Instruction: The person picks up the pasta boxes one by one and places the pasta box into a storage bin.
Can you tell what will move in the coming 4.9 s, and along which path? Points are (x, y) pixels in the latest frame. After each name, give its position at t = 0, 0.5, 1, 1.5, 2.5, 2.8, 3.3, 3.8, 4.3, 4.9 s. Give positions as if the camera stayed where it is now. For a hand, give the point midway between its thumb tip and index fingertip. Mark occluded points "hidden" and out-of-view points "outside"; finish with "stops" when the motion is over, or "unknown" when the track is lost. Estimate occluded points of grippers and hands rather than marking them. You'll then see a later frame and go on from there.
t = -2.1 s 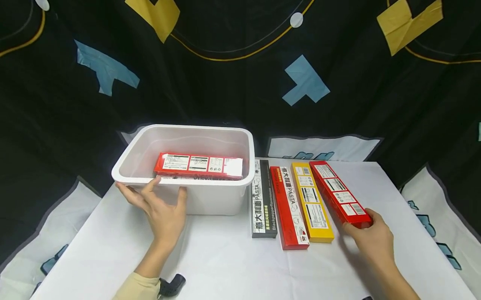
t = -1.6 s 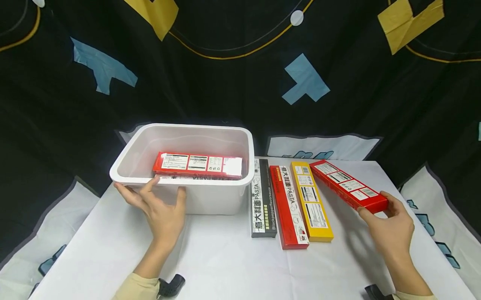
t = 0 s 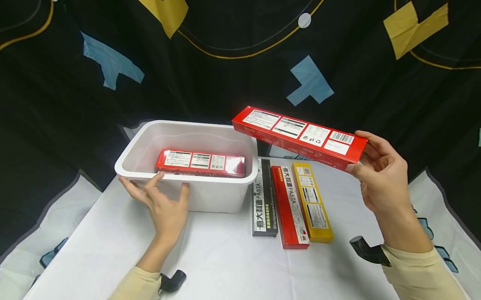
red pasta box with white labels: (298, 137) (259, 145) (226, 153) (207, 161) (199, 167) (202, 163) stops
right hand: (346, 145) (302, 147) (266, 150) (239, 154) (220, 161) (223, 159) (244, 154) (267, 160) (291, 169) (314, 188)

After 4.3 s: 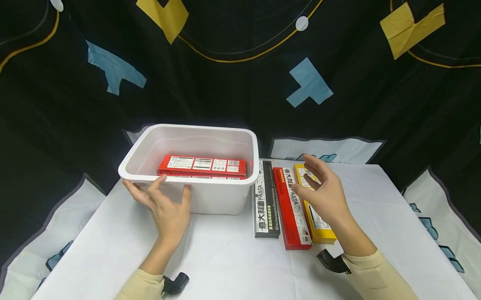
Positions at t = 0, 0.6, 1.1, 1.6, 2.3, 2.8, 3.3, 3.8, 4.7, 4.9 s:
yellow pasta box: (311, 208) (311, 208) (311, 208) (315, 202) (314, 198) (328, 194) (341, 193) (345, 181) (323, 150) (311, 140)
right hand: (291, 170) (315, 188) (317, 208) (313, 217) (316, 226) (335, 210) (354, 193) (366, 181) (356, 152) (346, 144)

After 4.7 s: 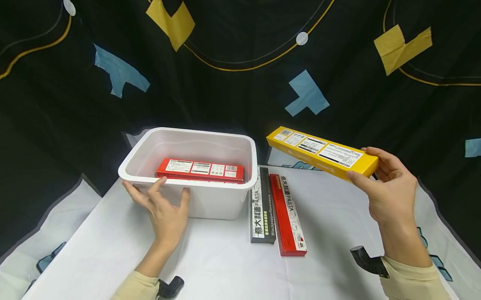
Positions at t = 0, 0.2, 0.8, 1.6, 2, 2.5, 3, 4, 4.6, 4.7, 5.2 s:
yellow pasta box: (320, 153) (310, 144) (270, 143) (225, 151) (209, 155) (203, 154) (200, 155) (202, 162) stops
right hand: (350, 160) (341, 152) (301, 144) (251, 144) (233, 145) (227, 143) (228, 144) (254, 146) (278, 165) (282, 169) (293, 193)

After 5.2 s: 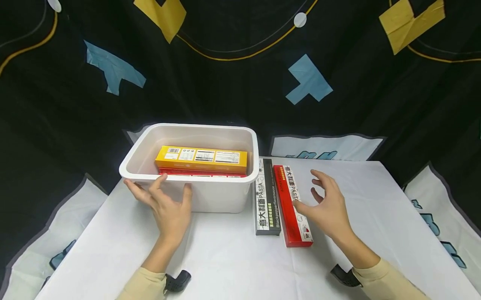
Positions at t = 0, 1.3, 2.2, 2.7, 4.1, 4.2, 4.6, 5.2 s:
red pasta box with white PASTA stripe: (292, 205) (290, 203) (313, 188) (322, 186) (255, 142) (245, 145) (212, 154) (194, 162)
right hand: (296, 185) (287, 226) (328, 191) (341, 177) (287, 132) (276, 135) (239, 139) (214, 146)

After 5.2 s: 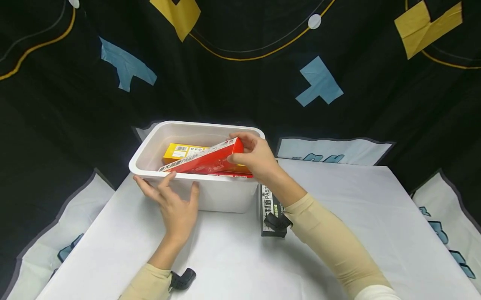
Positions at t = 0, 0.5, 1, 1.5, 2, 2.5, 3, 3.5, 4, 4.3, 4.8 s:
red pasta box with white PASTA stripe: (204, 161) (206, 173) stops
black pasta box: (271, 203) (271, 203) (271, 203) (271, 203) (271, 203) (271, 203) (272, 196) (272, 195) (279, 193) (293, 188) (304, 186)
right hand: (224, 145) (233, 154) (249, 151) (269, 159) (278, 181) (270, 205) (265, 217) (264, 219) (276, 213) (296, 202) (317, 189)

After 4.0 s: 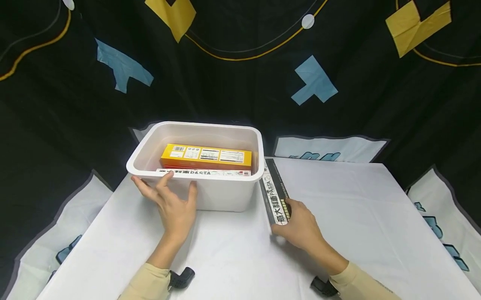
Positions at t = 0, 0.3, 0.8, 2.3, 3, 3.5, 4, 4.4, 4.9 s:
black pasta box: (275, 191) (289, 185) (299, 183) (326, 140) (279, 131) (245, 132) (214, 141) (205, 141) (207, 148)
right hand: (274, 211) (293, 200) (313, 187) (365, 133) (316, 121) (277, 121) (242, 129) (235, 133) (240, 138)

